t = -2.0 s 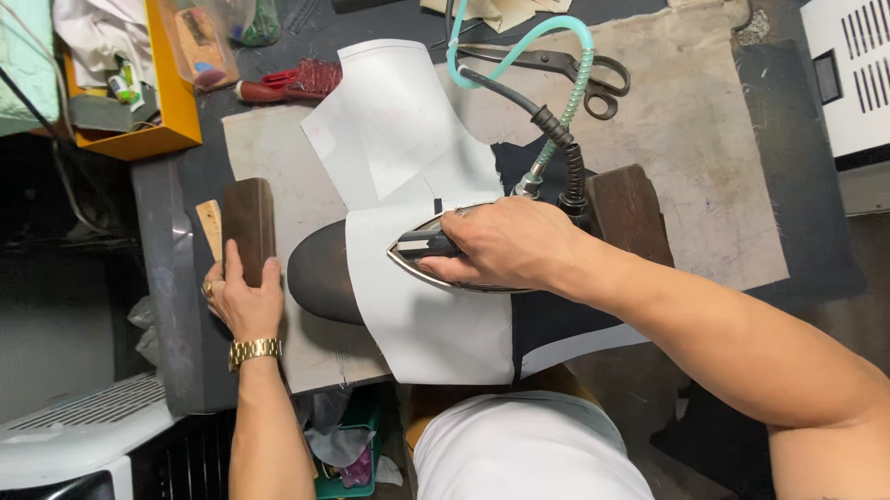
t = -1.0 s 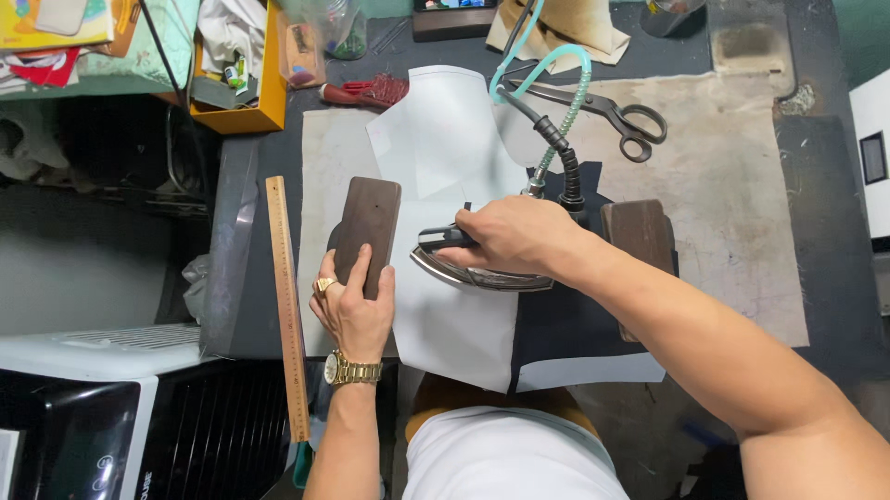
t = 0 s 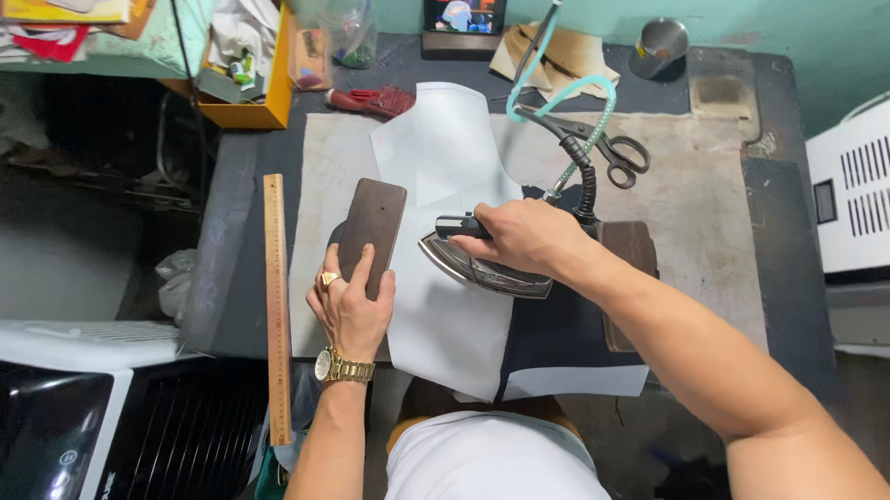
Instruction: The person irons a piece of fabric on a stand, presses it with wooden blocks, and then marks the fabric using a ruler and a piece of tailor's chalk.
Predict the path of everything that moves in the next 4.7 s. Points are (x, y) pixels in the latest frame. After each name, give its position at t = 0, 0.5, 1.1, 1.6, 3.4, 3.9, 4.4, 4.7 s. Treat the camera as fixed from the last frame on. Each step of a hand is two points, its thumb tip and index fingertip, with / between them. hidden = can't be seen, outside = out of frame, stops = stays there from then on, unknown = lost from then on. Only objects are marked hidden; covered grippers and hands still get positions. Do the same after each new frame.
steam iron with black handle: (489, 257) (494, 261) (526, 246) stops
dark wooden pressing block: (371, 233) (371, 233) (380, 233) (376, 239) (315, 261) (342, 247) (365, 236) (376, 230)
dark wooden pressing block: (629, 271) (629, 271) (635, 265) (714, 259) (728, 278) stops
black and white fabric piece: (487, 303) (487, 303) (487, 303) (487, 303) (487, 303) (487, 303) (528, 253) (544, 297)
left hand: (389, 274)/(371, 249) (388, 274)/(368, 250) (397, 274)/(375, 248) (397, 282)/(372, 250) (347, 300)/(331, 266) unknown
right hand: (457, 241)/(499, 236) (460, 245)/(489, 234) (623, 301)/(639, 274) (698, 283)/(711, 267) (625, 387)/(636, 375) (679, 441)/(684, 429) (692, 385)/(690, 375) (717, 362)/(705, 357)

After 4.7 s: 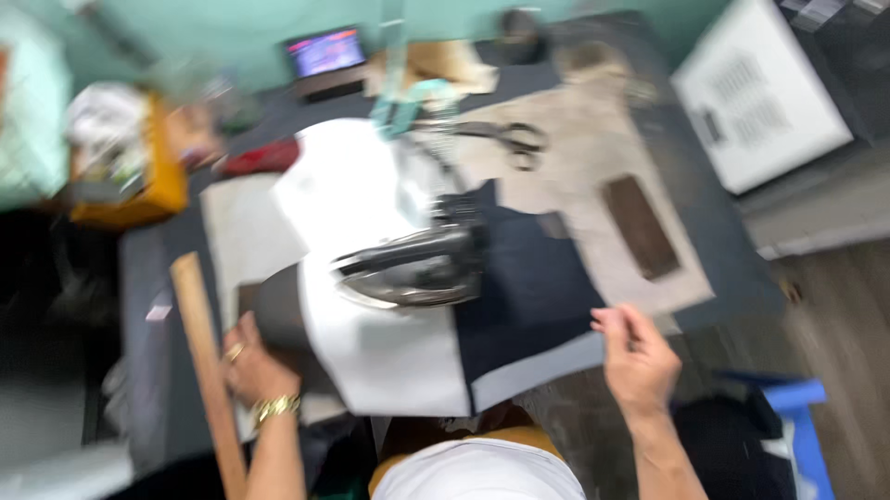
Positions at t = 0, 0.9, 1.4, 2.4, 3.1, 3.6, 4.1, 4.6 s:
steam iron with black handle: (414, 267) (377, 293) (390, 297) (390, 316) (487, 334) (617, 319) (563, 228) (573, 186)
dark wooden pressing block: (259, 326) (211, 364) (206, 361) (211, 363) (366, 275) (391, 286) (396, 289) (260, 323)
black and white fabric piece: (452, 312) (394, 287) stops
left hand: (271, 353)/(250, 314) (226, 405)/(187, 367) (235, 383)/(188, 364) (255, 391)/(192, 360) (356, 304)/(350, 268) (387, 312)/(387, 280) (392, 313)/(394, 280) (272, 357)/(245, 320)
right hand: (611, 311)/(601, 310) (338, 327)/(367, 289) (344, 322)/(375, 287) (327, 349)/(357, 302) (453, 348)/(480, 313) (606, 281)/(621, 287) (553, 179)/(572, 191) (569, 189)/(577, 166)

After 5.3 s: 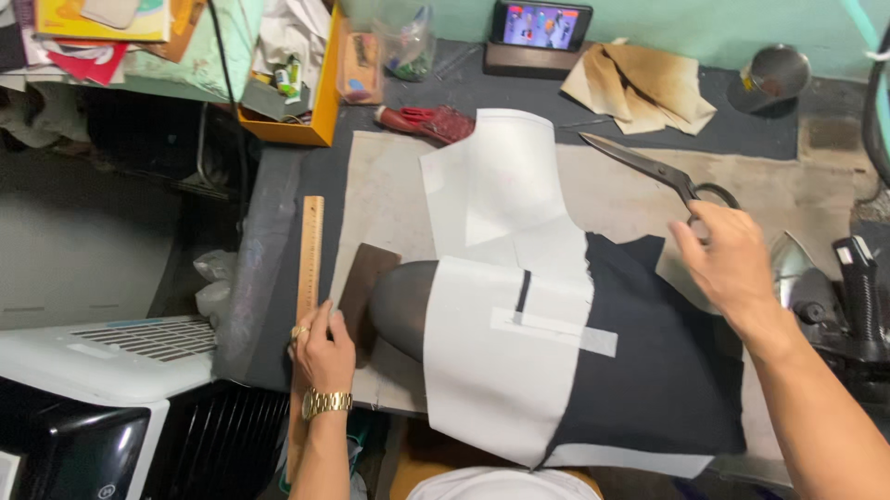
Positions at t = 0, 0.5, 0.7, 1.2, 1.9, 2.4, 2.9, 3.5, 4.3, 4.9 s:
long wooden ruler: (306, 312) (314, 323) (311, 333) (318, 360) (279, 350) (486, 358) (486, 339) (487, 341) (486, 338) (492, 332)
pink tailor's chalk: hidden hidden hidden hidden (541, 186) (679, 345) (748, 319) (743, 310) (644, 287) (465, 301)
left hand: (338, 315)/(333, 304) (307, 339)/(292, 336) (300, 348)/(289, 340) (314, 390)/(298, 383) (316, 344)/(317, 352) (473, 353)/(459, 346) (454, 324)/(438, 326) (452, 323)/(435, 328) (452, 320)/(436, 328) (455, 316)/(435, 324)
right hand: (671, 229)/(684, 216) (341, 88)/(358, 86) (336, 91)/(355, 86) (345, 84)/(363, 85) (537, 194)/(527, 183) (679, 358)/(673, 333) (729, 319)/(729, 311) (725, 311)/(723, 306) (641, 297)/(633, 287) (475, 307)/(472, 300)

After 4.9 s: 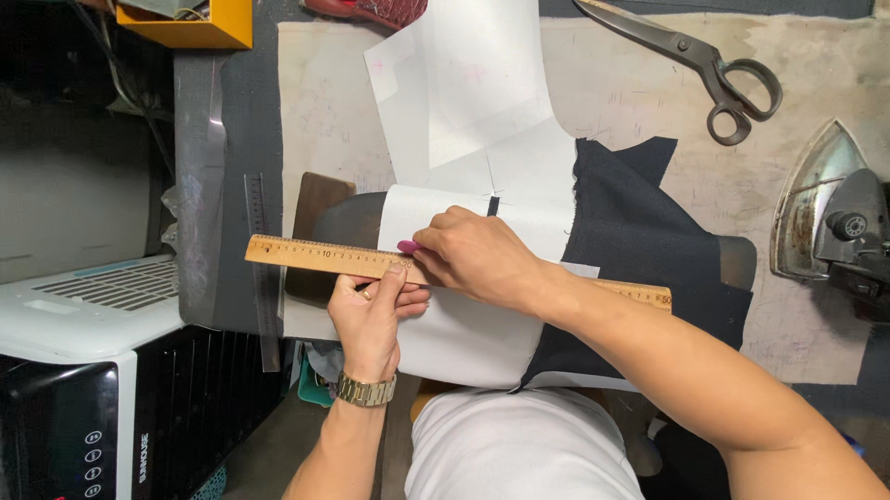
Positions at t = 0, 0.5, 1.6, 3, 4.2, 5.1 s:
long wooden ruler: (456, 274) (443, 274) (390, 249) (389, 249) (366, 240) (366, 240)
pink tailor's chalk: (410, 247) (573, 272) (588, 288) (488, 272) (581, 366) (534, 290)
left hand: (402, 264)/(383, 273) (400, 266)/(380, 276) (391, 249)/(395, 231) (391, 246)/(397, 227) (416, 249)/(437, 239) (416, 248)/(438, 239)
right hand: (421, 255)/(420, 245) (584, 284)/(587, 277) (586, 293)/(587, 283) (488, 277)/(483, 294) (575, 372)/(579, 367) (532, 291)/(527, 297)

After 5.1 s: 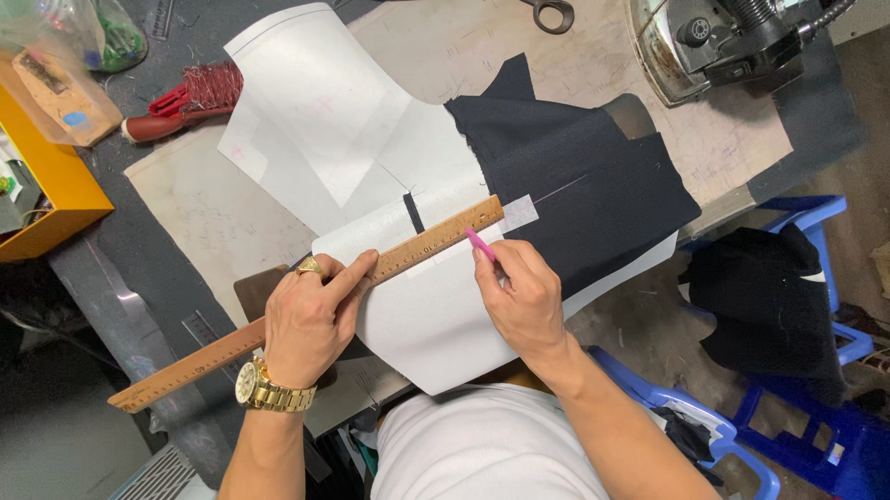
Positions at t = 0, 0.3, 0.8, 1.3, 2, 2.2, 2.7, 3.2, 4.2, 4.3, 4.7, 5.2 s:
black and white fabric piece: (466, 197) (466, 197) (466, 197) (466, 197) (466, 197) (466, 197) (466, 197) (466, 197) (459, 199) (455, 201) (310, 338) (461, 193)
long wooden ruler: (311, 303) (284, 262) (372, 292) (368, 277) (358, 280) (355, 280) (350, 283) (322, 269) (390, 378) (347, 417) (333, 403) (312, 383)
pink tailor's chalk: (481, 247) (477, 241) (615, 209) (592, 183) (566, 175) (578, 207) (399, 283) (381, 282) (279, 215) (236, 156) (391, 85) outside
left hand: (361, 280)/(374, 260) (274, 268)/(272, 256) (334, 313)/(338, 283) (343, 292)/(345, 272) (333, 293)/(337, 274) (332, 291)/(337, 273) (326, 294)/(330, 277) (305, 287)/(305, 266) (450, 381)/(431, 393) (424, 399)/(404, 413) outside (400, 380)/(399, 399)
right hand: (479, 249)/(480, 257) (479, 245)/(485, 258) (610, 214)/(615, 207) (592, 188)/(595, 179) (567, 181)/(573, 171) (581, 210)/(581, 205) (404, 292)/(407, 297) (382, 287)/(388, 294) (280, 220)/(289, 218) (235, 166)/(240, 163) outside outside

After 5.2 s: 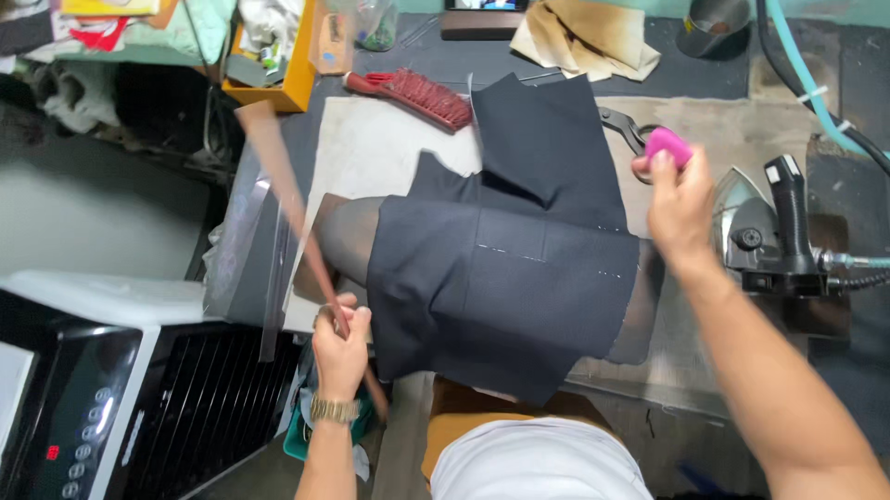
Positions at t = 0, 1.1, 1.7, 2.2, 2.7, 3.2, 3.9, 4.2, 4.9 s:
long wooden ruler: (317, 264) (370, 207) (378, 217) (377, 216) stops
pink tailor's chalk: (667, 147) (558, 269) (497, 284) (541, 295) (546, 305) (549, 312) (543, 308) (519, 286) (494, 255)
left hand: (364, 312)/(354, 322) (358, 225)/(359, 196) (389, 227)/(402, 210) stops
right hand: (660, 153)/(654, 148) (547, 270)/(554, 258) (493, 288)/(496, 276) (535, 299)/(537, 285) (538, 306)/(539, 306) (542, 311)/(545, 311) (538, 309)/(540, 310) (513, 287)/(515, 287) (494, 256)/(490, 259)

